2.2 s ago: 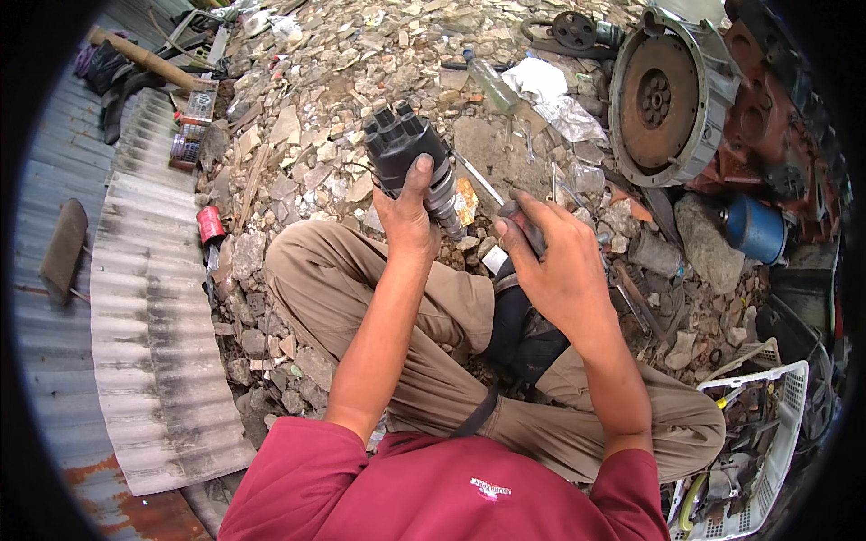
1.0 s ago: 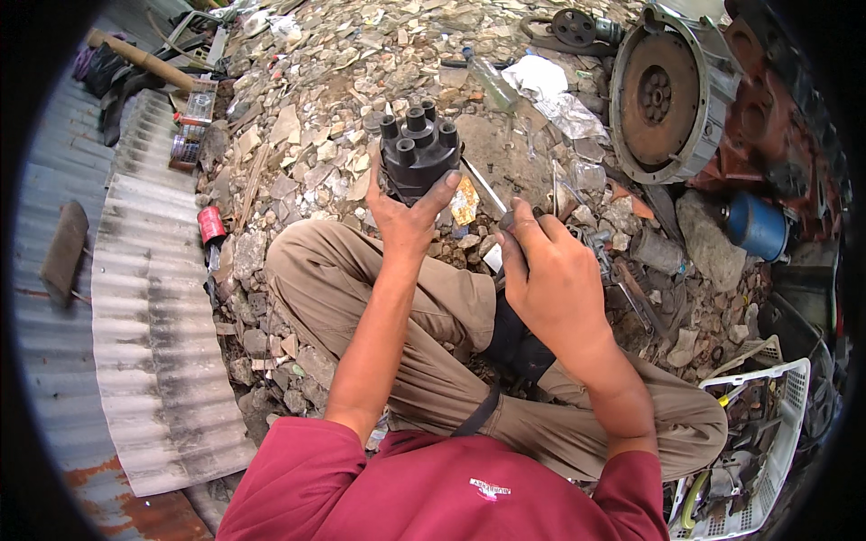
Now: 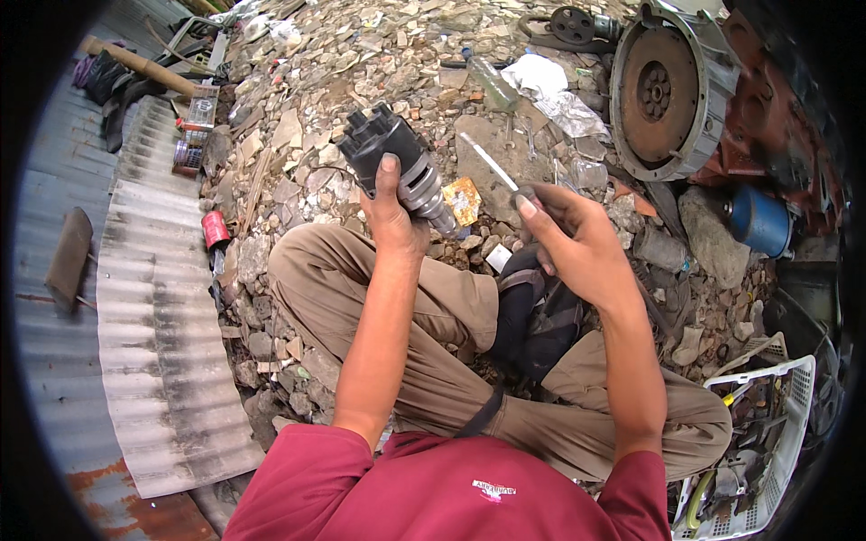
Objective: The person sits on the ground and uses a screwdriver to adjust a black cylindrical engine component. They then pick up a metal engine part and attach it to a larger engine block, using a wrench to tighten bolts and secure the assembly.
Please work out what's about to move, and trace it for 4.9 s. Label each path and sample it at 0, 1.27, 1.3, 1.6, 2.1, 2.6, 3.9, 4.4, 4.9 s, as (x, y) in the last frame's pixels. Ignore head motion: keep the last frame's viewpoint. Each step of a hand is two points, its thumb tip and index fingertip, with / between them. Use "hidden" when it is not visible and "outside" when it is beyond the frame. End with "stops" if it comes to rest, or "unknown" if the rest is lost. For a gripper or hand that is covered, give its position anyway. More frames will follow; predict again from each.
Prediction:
ignition distributor with black cap: (398, 165) (509, 204) (508, 204) (504, 203) (471, 175) (416, 164) (400, 165) (402, 164) (423, 177)
screwdriver with dark red handle: (518, 191) (564, 162) (563, 161) (564, 161) (561, 155) (505, 191) (506, 216) (509, 213) (587, 159)
left hand: (386, 158)/(408, 150) (454, 168)/(510, 186) (456, 170)/(511, 191) (446, 164)/(509, 187) (459, 159)/(465, 158) (411, 153)/(417, 144) (427, 202)/(390, 147) (430, 201)/(392, 144) (391, 168)/(427, 148)
right hand: (523, 208)/(520, 203) (530, 182)/(548, 175) (530, 183)/(547, 178) (535, 180)/(548, 179) (556, 183)/(562, 156) (521, 230)/(516, 184) (518, 233)/(525, 212) (525, 213)/(508, 232) (586, 180)/(588, 173)

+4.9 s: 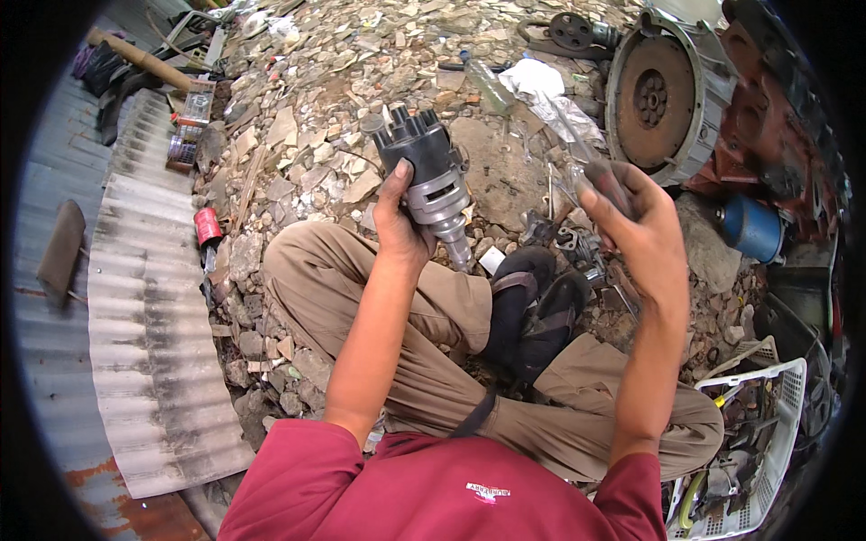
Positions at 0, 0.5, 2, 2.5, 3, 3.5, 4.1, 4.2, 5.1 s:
ignition distributor with black cap: (426, 176) (449, 177) (456, 176) (450, 179) (445, 186) (427, 186) (401, 170) stops
screwdriver with dark red handle: (590, 165) (517, 191) (509, 217) (508, 205) (486, 227) (544, 177) (499, 211) (499, 212) (492, 232)
left hand: (396, 166)/(430, 147) (401, 166)/(453, 147) (446, 176)/(432, 148) (435, 194)/(425, 147) (393, 174)/(442, 147) (359, 166)/(434, 141) (395, 153)/(382, 149) (402, 153)/(384, 150) (442, 190)/(378, 138)
right hand: (589, 186)/(590, 178) (471, 227)/(514, 187) (474, 237)/(511, 178) (470, 241)/(506, 178) (466, 247)/(498, 180) (537, 207)/(555, 169) (511, 239)/(519, 200) (508, 237)/(518, 199) (503, 236)/(494, 261)

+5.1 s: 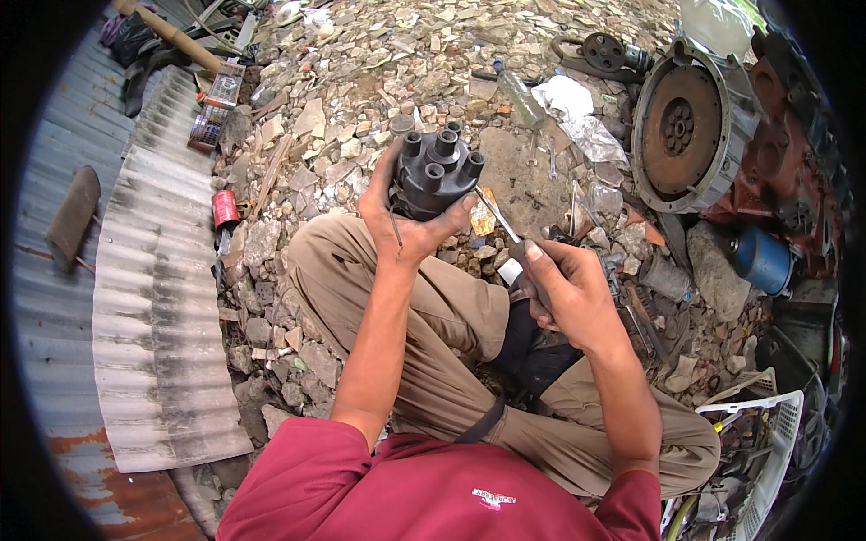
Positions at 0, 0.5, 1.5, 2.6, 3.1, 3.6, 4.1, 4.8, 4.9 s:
ignition distributor with black cap: (434, 176) (414, 175) (477, 176) (499, 189) (458, 187) (466, 193) (480, 206) (481, 204) (489, 211)
screwdriver with dark red handle: (518, 243) (517, 244) (510, 246) (553, 238) (549, 231) (534, 253) (554, 261) (539, 254) (562, 251)
left hand: (474, 199)/(413, 142) (442, 190)/(392, 144) (475, 178)/(458, 157) (411, 179)/(508, 152) (394, 177)/(470, 151) (409, 187)/(486, 155) (456, 190)/(497, 182) (436, 170)/(501, 186) (437, 173)/(511, 190)
right hand: (529, 248)/(517, 272) (544, 237)/(519, 269) (510, 260)/(528, 220) (522, 266)/(513, 259) (553, 248)/(566, 214) (545, 284)/(550, 238) (567, 290)/(573, 245) (551, 272)/(559, 241) (563, 273)/(569, 237)

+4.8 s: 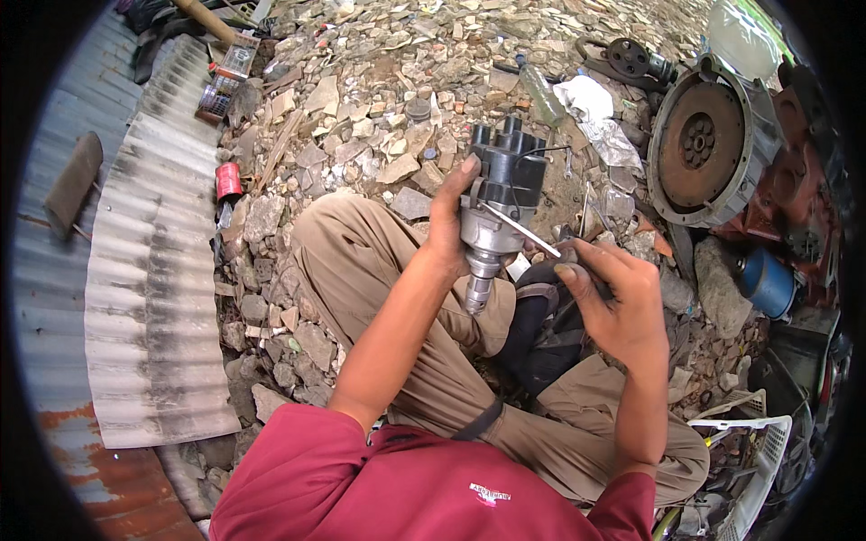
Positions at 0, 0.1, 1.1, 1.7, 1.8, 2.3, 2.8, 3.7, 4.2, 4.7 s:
ignition distributor with black cap: (501, 197) (507, 205) (518, 221) (539, 243) stops
screwdriver with dark red handle: (559, 254) (583, 254) (571, 266) (595, 274) (596, 274) (600, 284) stops
left hand: (458, 157)/(522, 181) (458, 161)/(530, 186) (469, 161)/(550, 195) (524, 184)/(565, 228) (527, 185)/(567, 230) (534, 186)/(562, 228) (534, 188)/(558, 234) (534, 196)/(556, 232) (533, 196)/(555, 229) (532, 198)/(553, 225)
right hand: (569, 274)/(579, 243) (582, 276)/(591, 240) (596, 309)/(591, 254) (613, 308)/(612, 256) (613, 311)/(615, 259) (619, 320)/(618, 269) (611, 318)/(614, 269) (610, 312)/(616, 281) stops

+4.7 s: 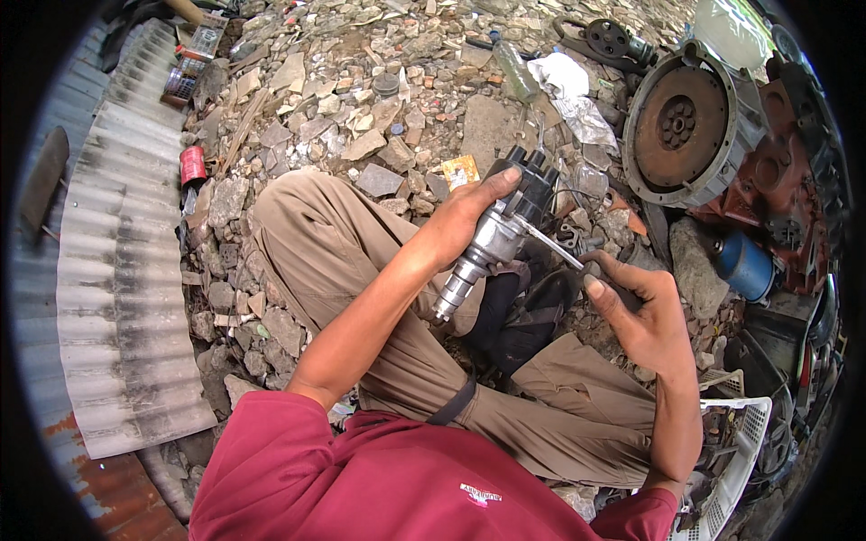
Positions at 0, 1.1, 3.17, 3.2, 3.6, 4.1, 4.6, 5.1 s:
ignition distributor with black cap: (509, 219) (503, 192) (501, 201) (500, 201) (504, 207) (503, 209) (501, 184) (499, 175)
screwdriver with dark red handle: (582, 266) (611, 255) (582, 265) (577, 267) (568, 259) (579, 260) (606, 229) (586, 216)
left hand: (507, 172)/(527, 200) (486, 147)/(526, 171) (463, 143)/(536, 183) (461, 141)/(536, 181) (469, 143)/(536, 185) (501, 161)/(526, 192) (495, 147)/(499, 158) (514, 165)/(479, 157)
right hand: (590, 286)/(592, 263) (628, 264)/(610, 253) (609, 270)/(587, 276) (604, 273)/(583, 279) (588, 266)/(576, 270) (591, 269)/(589, 255) (588, 252)/(615, 250) (563, 233)/(570, 235)

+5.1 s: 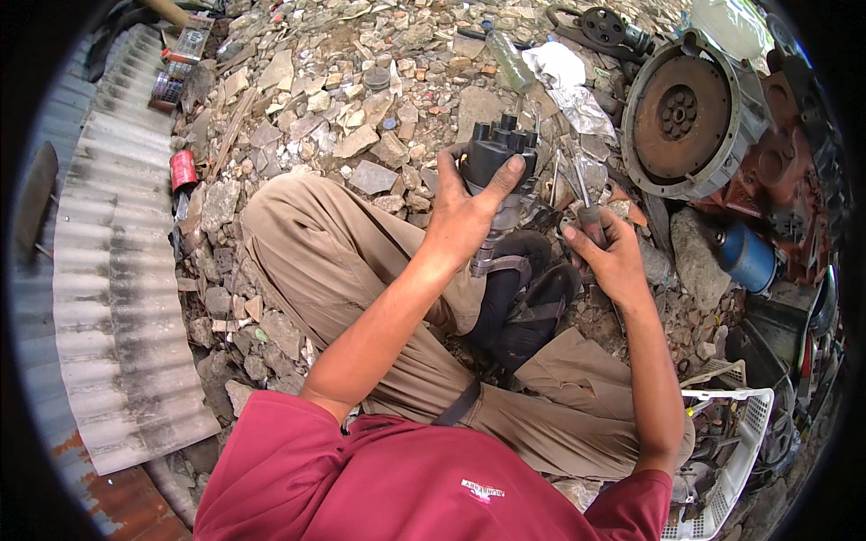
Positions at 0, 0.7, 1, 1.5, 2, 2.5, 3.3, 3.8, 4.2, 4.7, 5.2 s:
ignition distributor with black cap: (498, 170) (503, 169) (523, 188) (548, 195) (542, 193) (537, 189) (470, 127) (448, 124) (443, 129) stops
screwdriver with dark red handle: (589, 211) (577, 214) (581, 212) (594, 208) (601, 204) (611, 201) (581, 149) (500, 167) (471, 184) stops
left hand: (514, 161)/(477, 152) (535, 179)/(483, 157) (555, 217)/(506, 177) (560, 233)/(515, 170) (550, 218)/(515, 174) (536, 197)/(530, 181) (493, 137)/(467, 124) (457, 144)/(426, 113) (452, 149)/(421, 121) (457, 146)/(421, 121) (469, 140)/(443, 110)
right hand: (565, 230)/(572, 231) (556, 234)/(555, 231) (559, 226)/(555, 224) (574, 221)/(573, 228) (580, 217)/(580, 227) (584, 216)/(583, 220) (569, 156)/(567, 161) (490, 184)/(505, 181) (484, 193)/(499, 183) (508, 166)/(507, 166) (523, 157)/(528, 156)

